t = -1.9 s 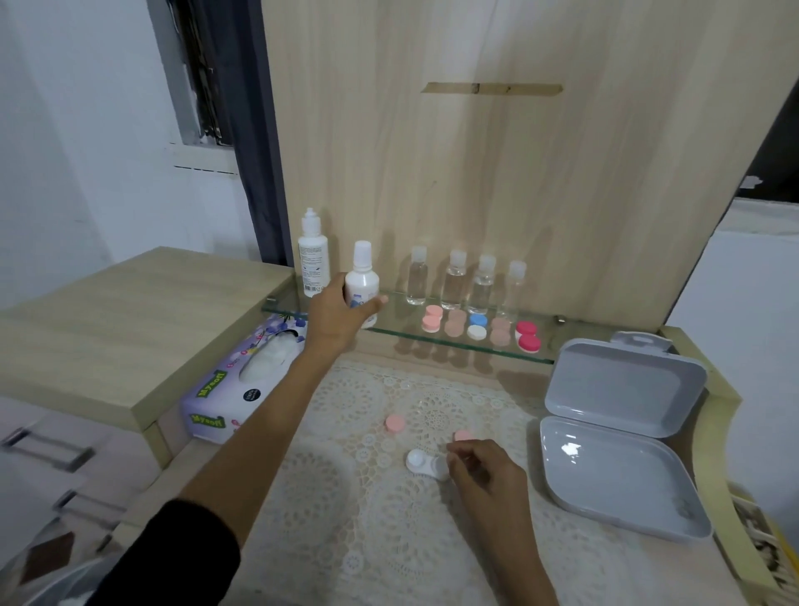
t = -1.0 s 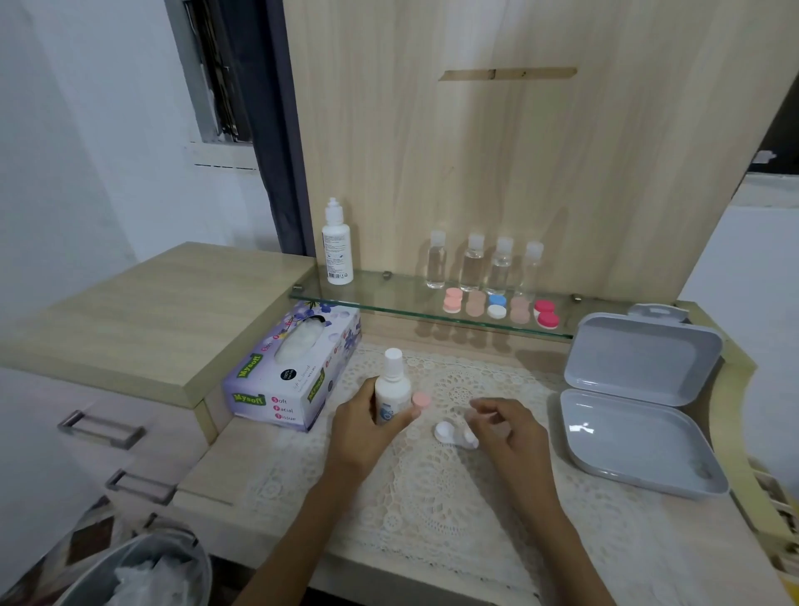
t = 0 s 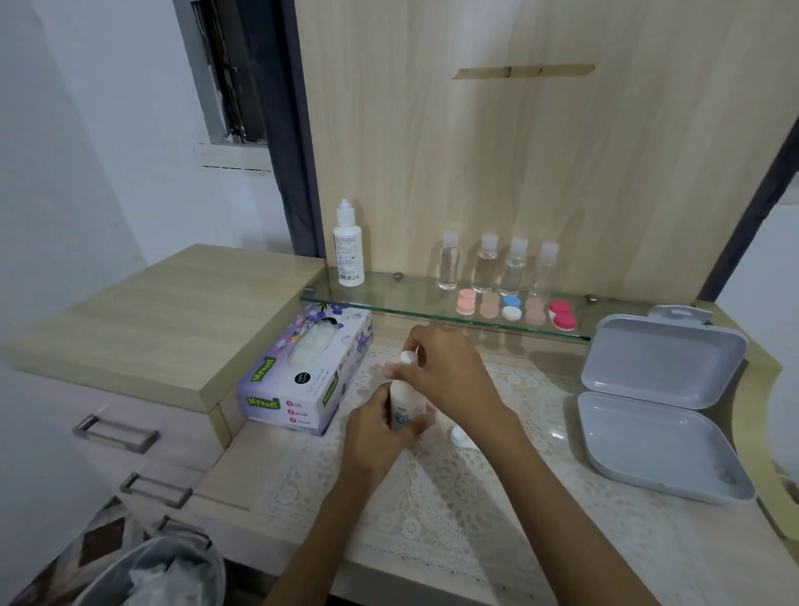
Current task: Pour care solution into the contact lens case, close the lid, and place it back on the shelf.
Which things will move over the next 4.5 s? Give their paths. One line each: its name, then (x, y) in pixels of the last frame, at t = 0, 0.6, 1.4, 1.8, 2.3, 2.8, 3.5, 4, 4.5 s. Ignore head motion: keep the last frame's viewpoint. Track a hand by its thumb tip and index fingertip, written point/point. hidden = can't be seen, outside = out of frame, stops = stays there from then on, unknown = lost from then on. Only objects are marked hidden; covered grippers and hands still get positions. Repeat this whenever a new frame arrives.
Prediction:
small white solution bottle: (406, 400) (407, 400) (409, 400) (408, 399) (408, 399) (415, 405) (414, 421) stops
white bottle cap: (408, 359) (409, 358) hidden hidden hidden (409, 378) stops
left hand: (436, 415)/(414, 397) (433, 417)/(414, 392) (432, 419)/(411, 388) (431, 418)/(410, 385) (429, 422)/(405, 375) (430, 429)/(418, 384) (412, 443)/(422, 391) stops
right hand: (382, 368)/(405, 352) (425, 363)/(390, 374) (428, 370)/(402, 363) (419, 379)/(396, 366) (474, 458)/(479, 432) (476, 454)/(477, 434) stops

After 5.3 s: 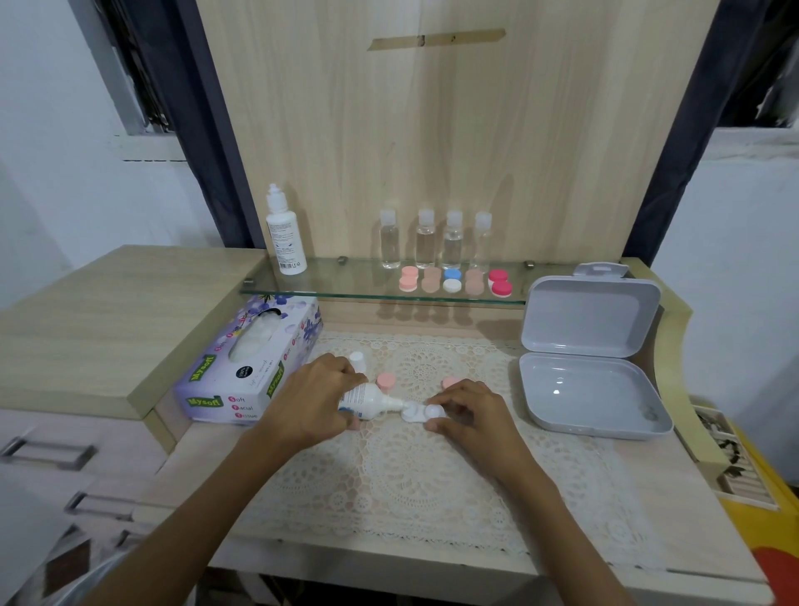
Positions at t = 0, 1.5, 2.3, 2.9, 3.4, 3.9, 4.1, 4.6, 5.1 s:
small white solution bottle: (363, 401) (390, 395) (390, 395) (380, 401) (322, 370) stops
pink lens case lid: (385, 380) (385, 380) (385, 380) (385, 380) (385, 380) (385, 380) (385, 380) (391, 381) (409, 394)
left hand: (365, 418)/(370, 368) (379, 404)/(394, 369) (378, 402)/(393, 370) (384, 417)/(386, 372) (345, 382)/(319, 355) (344, 380)/(312, 349) (336, 385)/(322, 352) (384, 385)/(388, 359) (406, 395)/(407, 381)

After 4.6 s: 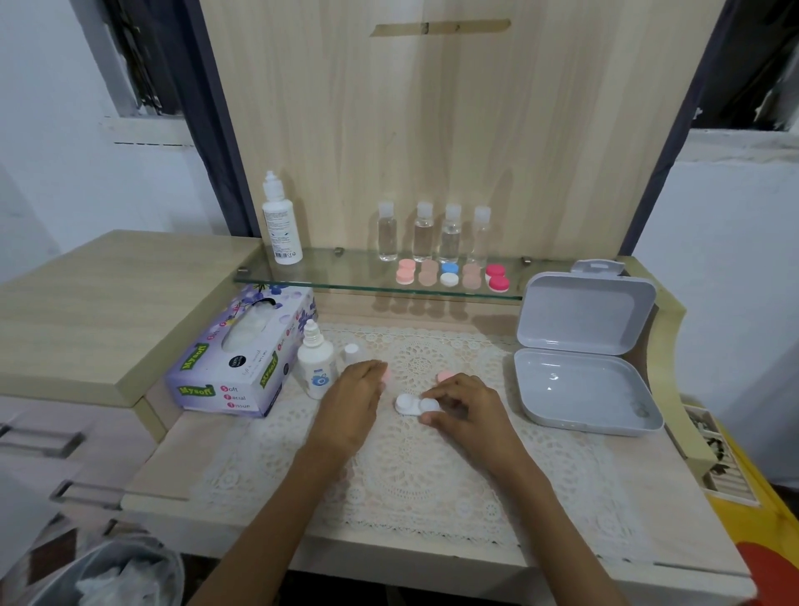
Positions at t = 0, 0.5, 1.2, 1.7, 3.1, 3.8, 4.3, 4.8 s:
pink lens case lid: (386, 374) (403, 387) (405, 403) stops
left hand: (379, 377)/(383, 352) (400, 388)/(401, 374) (407, 407)/(409, 398) (413, 407)/(407, 392) stops
right hand: (419, 415)/(420, 395) (419, 414)/(420, 393) (419, 415)/(420, 395) (418, 413)/(420, 395) (418, 414)/(417, 395) (418, 414)/(418, 395) (418, 417)/(418, 395) (446, 382)/(439, 366)

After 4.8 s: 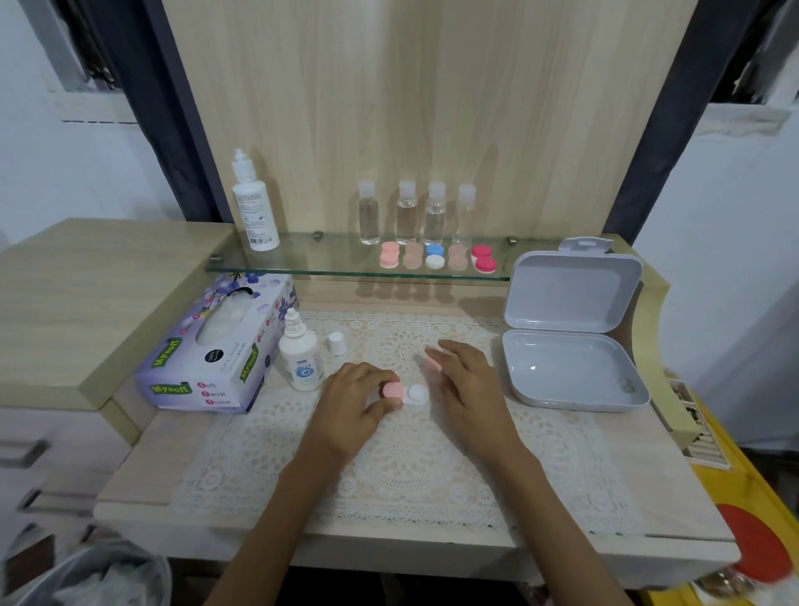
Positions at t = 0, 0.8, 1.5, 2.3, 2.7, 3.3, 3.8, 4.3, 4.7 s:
pink lens case lid: (432, 362) (417, 390) stops
right hand: (436, 367)/(428, 352) (419, 392)/(408, 379) (402, 403)/(408, 373) (409, 397)/(413, 383) (414, 401)/(411, 379) (409, 403)/(411, 384) (405, 403)/(414, 385) (410, 403)/(416, 387) (405, 397)/(419, 388)

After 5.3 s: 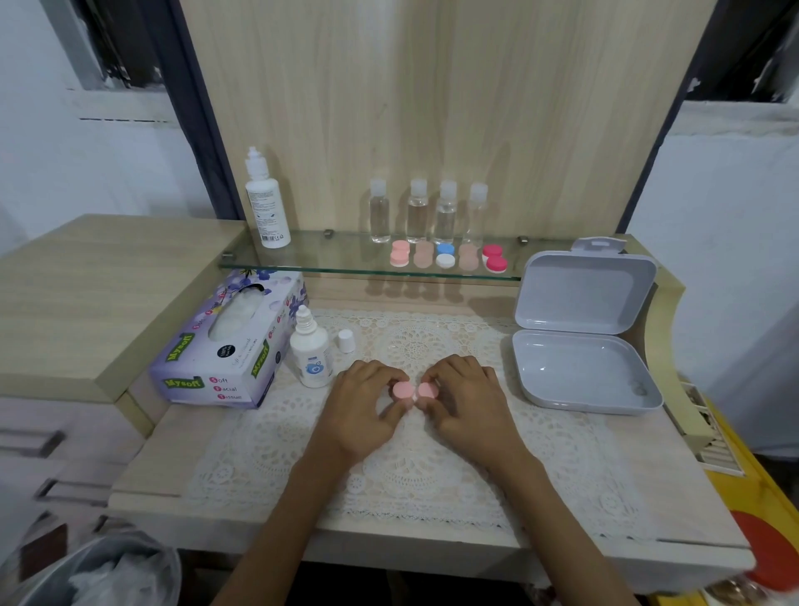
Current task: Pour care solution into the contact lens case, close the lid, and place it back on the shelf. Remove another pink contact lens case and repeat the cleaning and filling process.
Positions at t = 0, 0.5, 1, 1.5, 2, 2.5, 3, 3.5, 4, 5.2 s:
white contact lens case base: (416, 395) (416, 391) (402, 373) (391, 286) (374, 247) stops
pink lens case lid: (403, 390) (410, 396) (399, 378) (387, 291) (373, 248) stops
pink lens case lid: (427, 390) (421, 378) (403, 360) (393, 276) (375, 240) stops
white contact lens case base: (399, 256) (399, 256) (399, 256) (399, 256) (399, 256) (399, 256) (402, 255) (389, 252) (417, 372) (415, 386)
pink lens case lid: (399, 256) (399, 256) (399, 256) (399, 256) (399, 256) (399, 256) (401, 257) (385, 255) (406, 369) (405, 380)
pink lens case lid: (401, 246) (401, 246) (401, 246) (401, 246) (401, 246) (401, 246) (403, 247) (394, 242) (427, 363) (426, 380)
left hand: (411, 397)/(407, 379) (419, 404)/(411, 388) (410, 388)/(398, 369) (390, 296)/(384, 284) (371, 251)/(362, 246) (375, 254)/(362, 244) (408, 259)/(402, 244) (391, 258)/(388, 250) (407, 376)/(416, 353) (397, 391)/(396, 378)
right hand: (419, 397)/(424, 383) (438, 392)/(431, 352) (433, 377)/(440, 343) (433, 376)/(439, 343) (432, 377)/(439, 343) (432, 376)/(438, 342) (431, 376)/(438, 342) (432, 376)/(439, 341) (430, 380)/(439, 337) (424, 387)/(421, 367)

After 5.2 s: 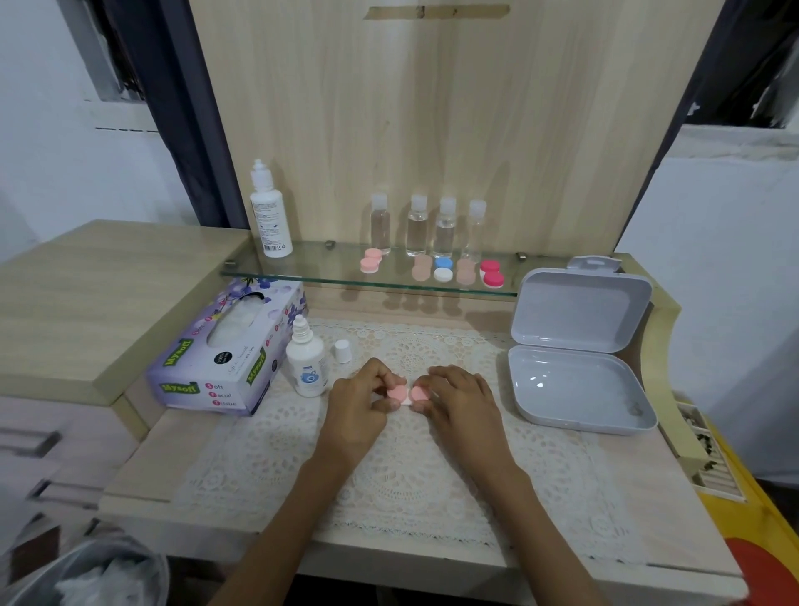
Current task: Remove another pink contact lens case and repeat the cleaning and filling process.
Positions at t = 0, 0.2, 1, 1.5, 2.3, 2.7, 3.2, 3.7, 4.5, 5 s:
pink lens case lid: (398, 392) (398, 393) (399, 392) (398, 392) (386, 375) (376, 377) hidden hidden hidden hidden
left hand: (391, 403)/(390, 389) (387, 404)/(388, 391) (407, 406)/(389, 393) (404, 402)/(402, 372) (388, 384)/(393, 363) (374, 388)/(385, 362) (399, 396)/(405, 374) stops

